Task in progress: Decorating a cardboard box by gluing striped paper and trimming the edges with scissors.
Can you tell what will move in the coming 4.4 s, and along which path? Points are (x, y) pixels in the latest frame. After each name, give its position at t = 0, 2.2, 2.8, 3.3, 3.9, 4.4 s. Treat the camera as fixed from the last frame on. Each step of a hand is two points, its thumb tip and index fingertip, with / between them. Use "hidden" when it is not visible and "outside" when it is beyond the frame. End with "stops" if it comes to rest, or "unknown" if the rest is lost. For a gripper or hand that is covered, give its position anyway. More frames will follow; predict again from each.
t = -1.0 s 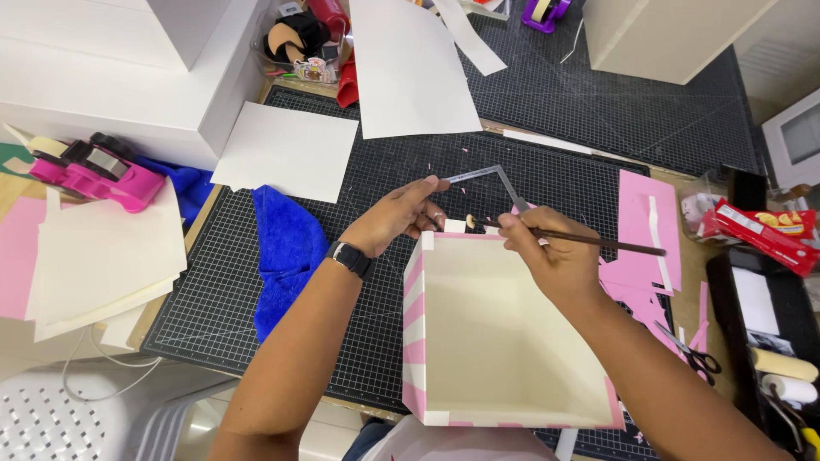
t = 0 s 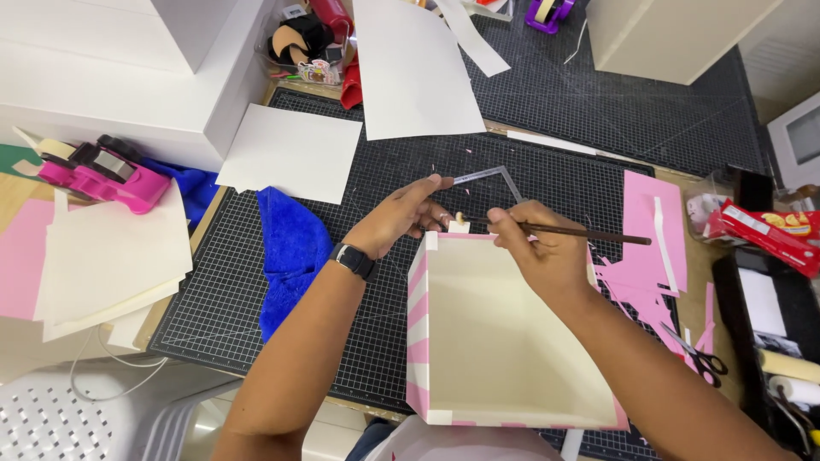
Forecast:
pink and white striped box: (512, 330) (510, 338) (510, 338) (510, 338) (470, 302) (472, 273)
thin brown glue brush: (564, 230) outside hidden hidden hidden hidden
blue cloth: (292, 254) hidden (306, 267) (309, 263) (337, 285) (337, 285)
white bone folder: (573, 444) (573, 444) (573, 444) (586, 401) (621, 376) (628, 373)
right hand: (486, 217)/(496, 227) outside (644, 405)/(645, 403) (582, 394)/(593, 385) (609, 384)/(616, 371) (618, 387)/(626, 362)

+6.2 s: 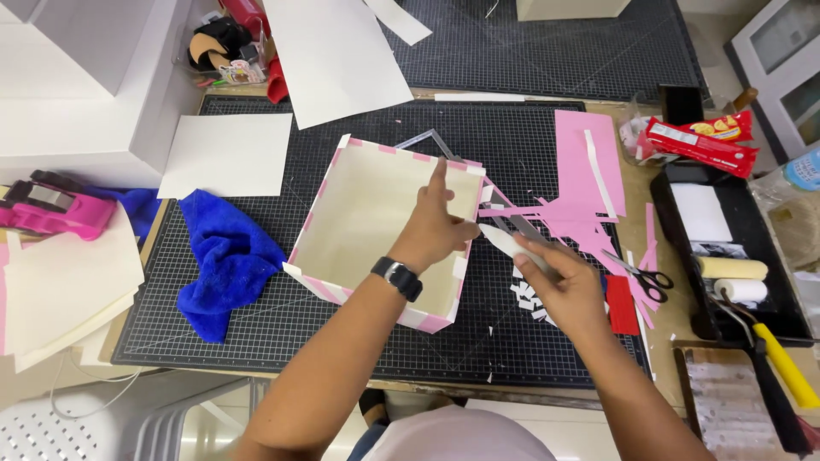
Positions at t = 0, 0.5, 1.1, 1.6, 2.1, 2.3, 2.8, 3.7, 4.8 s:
white bone folder: (515, 250) (498, 240) (512, 223) (486, 225) (485, 228) (489, 231) (534, 211) (609, 263) (571, 338)
left hand: (471, 232)/(440, 161) (479, 191)/(442, 159) (482, 197)/(457, 123) (480, 172)/(454, 131) (485, 171)/(461, 131) (500, 174)/(463, 128) (481, 196)/(459, 124) (486, 230)/(480, 133) (408, 281)/(403, 277)
right hand: (512, 258)/(518, 242) (509, 248)/(505, 231) (513, 233)/(514, 215) (486, 224)/(492, 212) (484, 227)/(491, 216) (490, 231)/(498, 219) (530, 224)/(535, 200) (602, 271)/(612, 250) (452, 275)/(442, 270)

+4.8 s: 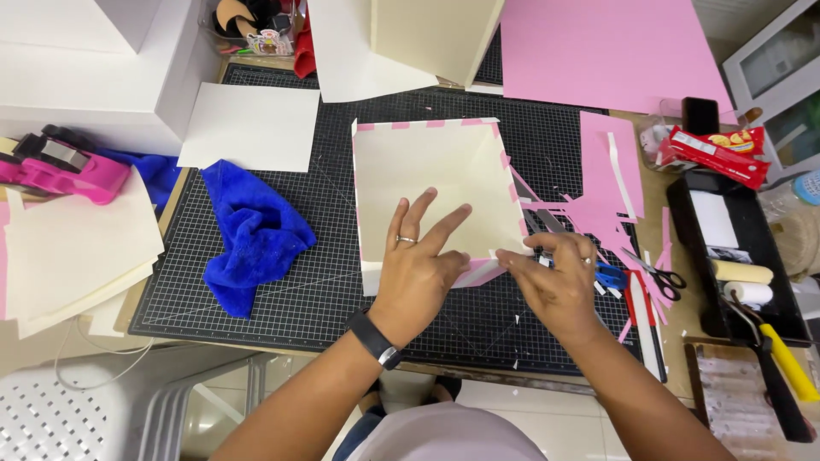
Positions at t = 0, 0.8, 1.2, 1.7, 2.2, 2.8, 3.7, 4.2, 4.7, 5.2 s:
pink and white striped box: (436, 205) (436, 209) (433, 207) (429, 212) (432, 208) (435, 209) (421, 172) (427, 191) stops
white bone folder: (643, 323) (643, 323) (643, 323) (643, 323) (643, 323) (643, 323) (639, 312) (539, 310) (481, 277) (475, 278)
left hand: (473, 263)/(468, 259) (472, 269)/(459, 260) (466, 288)/(462, 242) (424, 275)/(419, 269) (422, 271)/(411, 258) (427, 227)/(422, 164) (411, 135)/(433, 116) (486, 265)/(489, 204) (466, 226)/(469, 191) (469, 223)/(468, 191)
right hand: (510, 260)/(503, 255) (506, 269)/(506, 249) (502, 264)/(502, 256) (501, 262)/(502, 253) (496, 269)/(496, 245) (508, 268)/(511, 223) (634, 325)/(652, 318) (541, 335)/(554, 320) (481, 301)/(480, 282) (475, 301)/(474, 281)

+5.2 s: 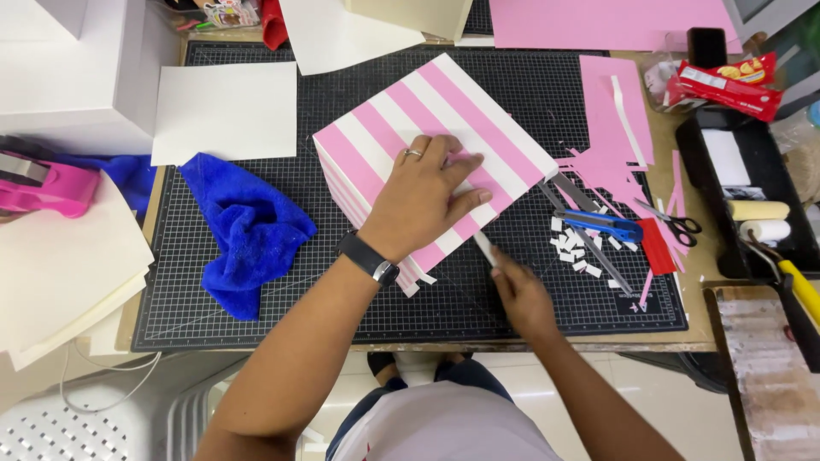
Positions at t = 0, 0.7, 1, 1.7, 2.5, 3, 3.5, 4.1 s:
pink and white striped box: (430, 166) (432, 166) (429, 169) (432, 174) (417, 165) (416, 191) stops
white bone folder: (488, 251) (458, 273) (443, 283) (443, 291) (510, 274) (504, 264) (552, 178) (537, 218)
left hand: (485, 198)/(480, 162) (487, 197)/(480, 165) (485, 196)/(479, 164) (485, 194)/(479, 165) (465, 151)/(497, 98) (337, 153)/(354, 96) (338, 154)/(356, 103) (372, 147)/(357, 92)
right hand: (490, 275)/(487, 254) (464, 301)/(458, 279) (458, 309)/(450, 288) (453, 314)/(447, 292) (515, 296)/(519, 265) (530, 286)/(520, 255) (557, 205)/(555, 198) (561, 202)/(551, 185)

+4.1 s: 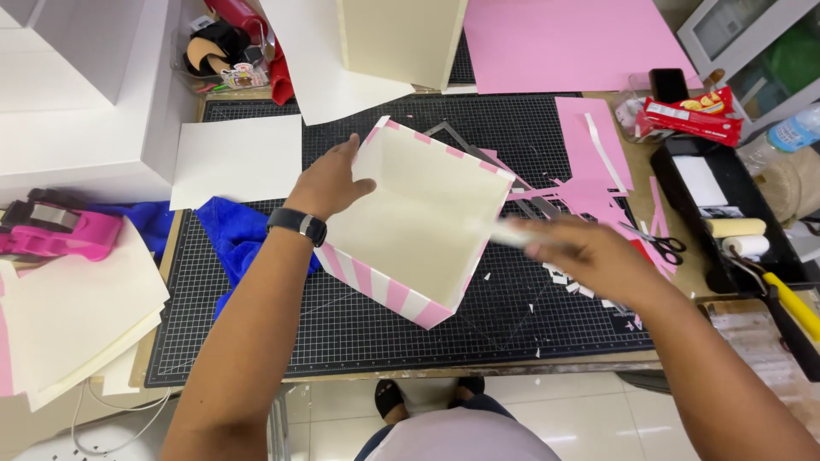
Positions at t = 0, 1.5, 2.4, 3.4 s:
pink and white striped box: (413, 220) (405, 217) (443, 209) (459, 226)
white bone folder: (515, 237) (688, 303) stops
left hand: (368, 184)/(353, 137) (478, 161)/(479, 157) (511, 216)/(525, 211) (542, 290)/(536, 291)
right hand: (536, 222)/(528, 208) (653, 278)/(676, 266) (494, 339)/(515, 281) (662, 238)/(670, 232)

